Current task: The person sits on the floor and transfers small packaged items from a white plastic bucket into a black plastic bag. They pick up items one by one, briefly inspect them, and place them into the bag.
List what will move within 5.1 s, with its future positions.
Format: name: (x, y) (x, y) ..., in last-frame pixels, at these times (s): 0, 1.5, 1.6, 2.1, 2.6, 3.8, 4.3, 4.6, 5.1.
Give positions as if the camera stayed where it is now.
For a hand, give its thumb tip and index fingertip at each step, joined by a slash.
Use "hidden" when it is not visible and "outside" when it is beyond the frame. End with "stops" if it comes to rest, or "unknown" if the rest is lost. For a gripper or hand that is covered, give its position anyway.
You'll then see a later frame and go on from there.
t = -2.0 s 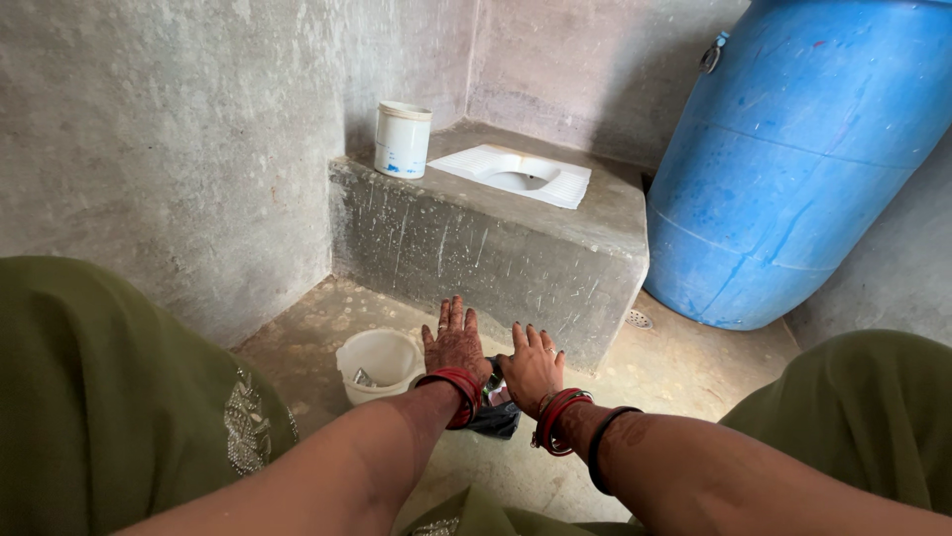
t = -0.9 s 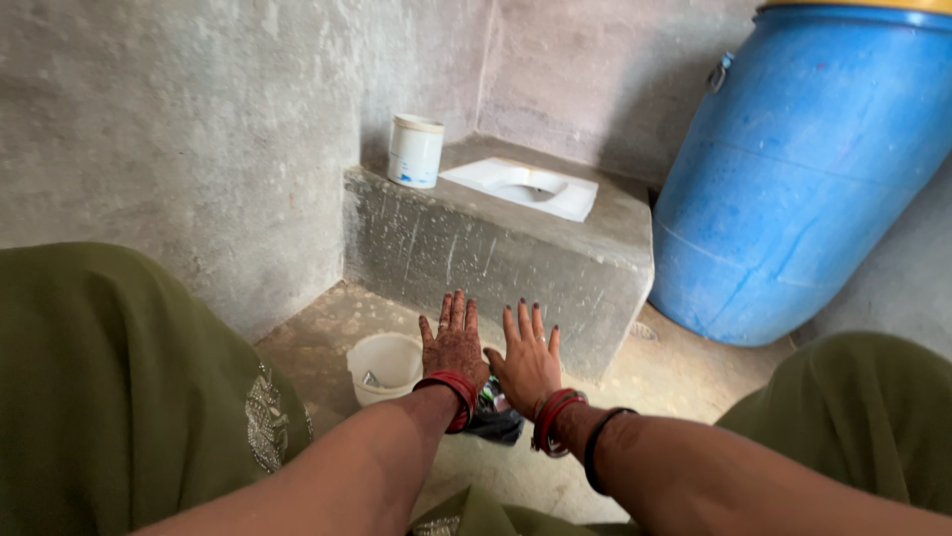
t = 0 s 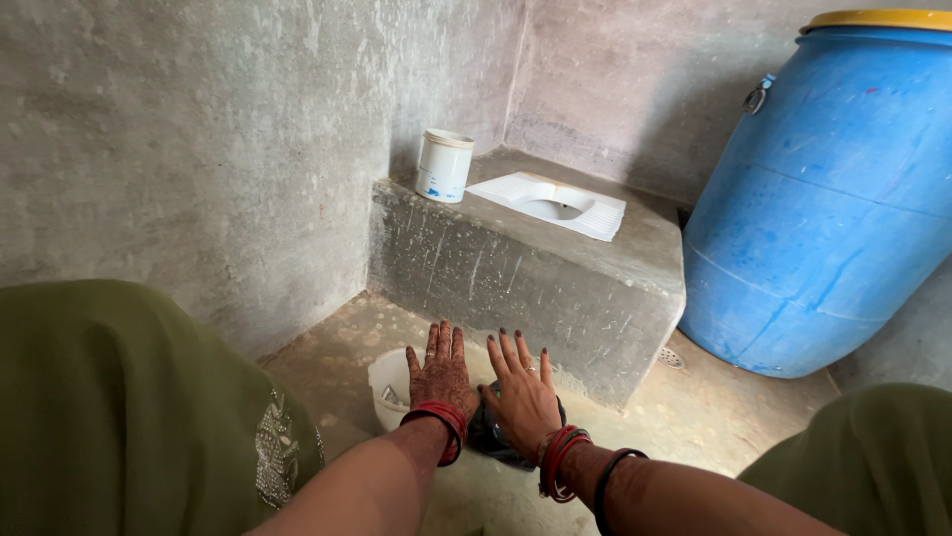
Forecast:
left hand: (469, 387)/(454, 328) (415, 386)/(401, 361) (417, 387)/(402, 364) (427, 404)/(404, 381) (430, 407)/(410, 392) (428, 407)/(412, 391) (428, 393)/(421, 380) (429, 385)/(422, 377) (424, 406)/(423, 393)
right hand: (482, 386)/(493, 337) (440, 382)/(447, 349) (440, 386)/(447, 352) (433, 400)/(437, 368) (435, 403)/(438, 371) (437, 402)/(439, 369) (433, 402)/(435, 369) (432, 400)/(434, 374) (429, 398)/(435, 366)

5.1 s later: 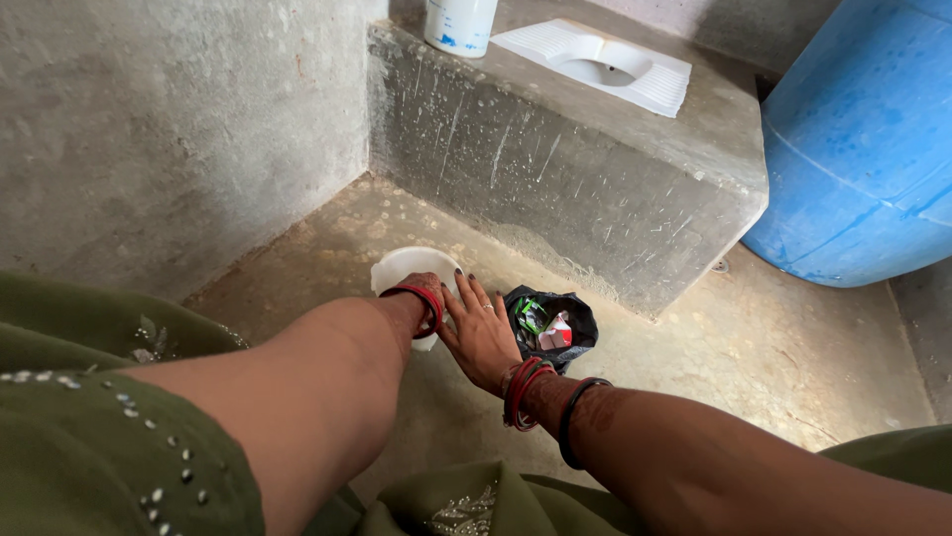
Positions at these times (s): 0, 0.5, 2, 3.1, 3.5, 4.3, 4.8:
left hand: (433, 324)/(431, 307) (435, 324)/(432, 310) (438, 319)/(431, 307) (443, 315)/(432, 303) (443, 314)/(431, 303) (447, 311)/(434, 301) (449, 309)/(434, 299)

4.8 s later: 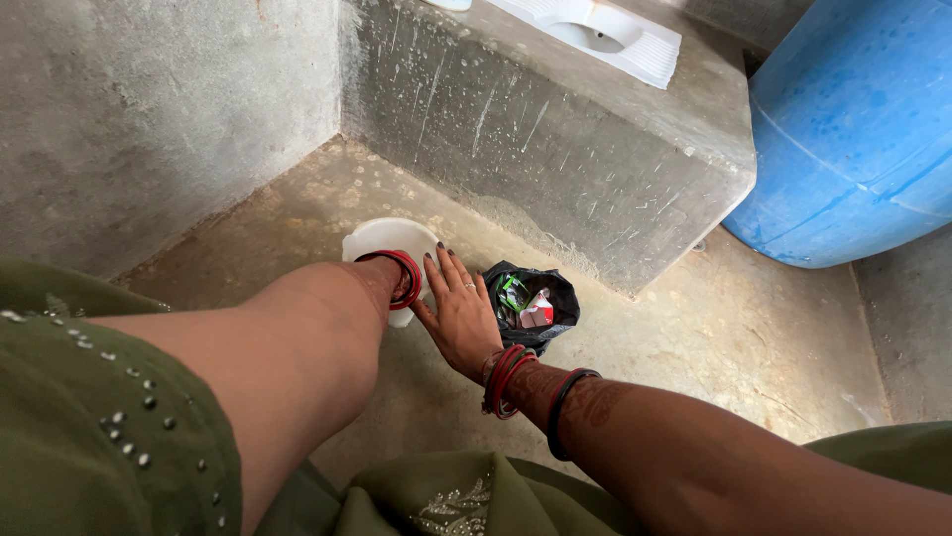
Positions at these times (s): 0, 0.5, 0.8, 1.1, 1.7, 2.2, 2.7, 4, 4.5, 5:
green and white sachet packet: hidden hidden hidden (414, 282) (405, 263) (397, 253) (394, 261) (469, 251) (485, 258) (493, 263)
black plastic bag: (531, 305) (531, 305) (531, 305) (531, 305) (531, 305) (531, 305) (531, 305) (511, 329) stops
left hand: (432, 284)/(415, 273) (432, 280)/(414, 270) (427, 276)/(409, 267) (423, 264)/(403, 257) (404, 250)/(381, 244) (393, 255)/(367, 251) (393, 266)/(365, 263) (456, 273)/(427, 274) (471, 278)/(440, 280) (482, 279)/(459, 289)
right hand: (414, 302)/(432, 257) (415, 303)/(432, 258) (417, 302)/(437, 257) (417, 303)/(439, 259) (431, 302)/(452, 258) (452, 303)/(448, 290) (456, 304)/(454, 293) (515, 293)/(511, 285) (551, 337)/(529, 290) (558, 360)/(534, 300)

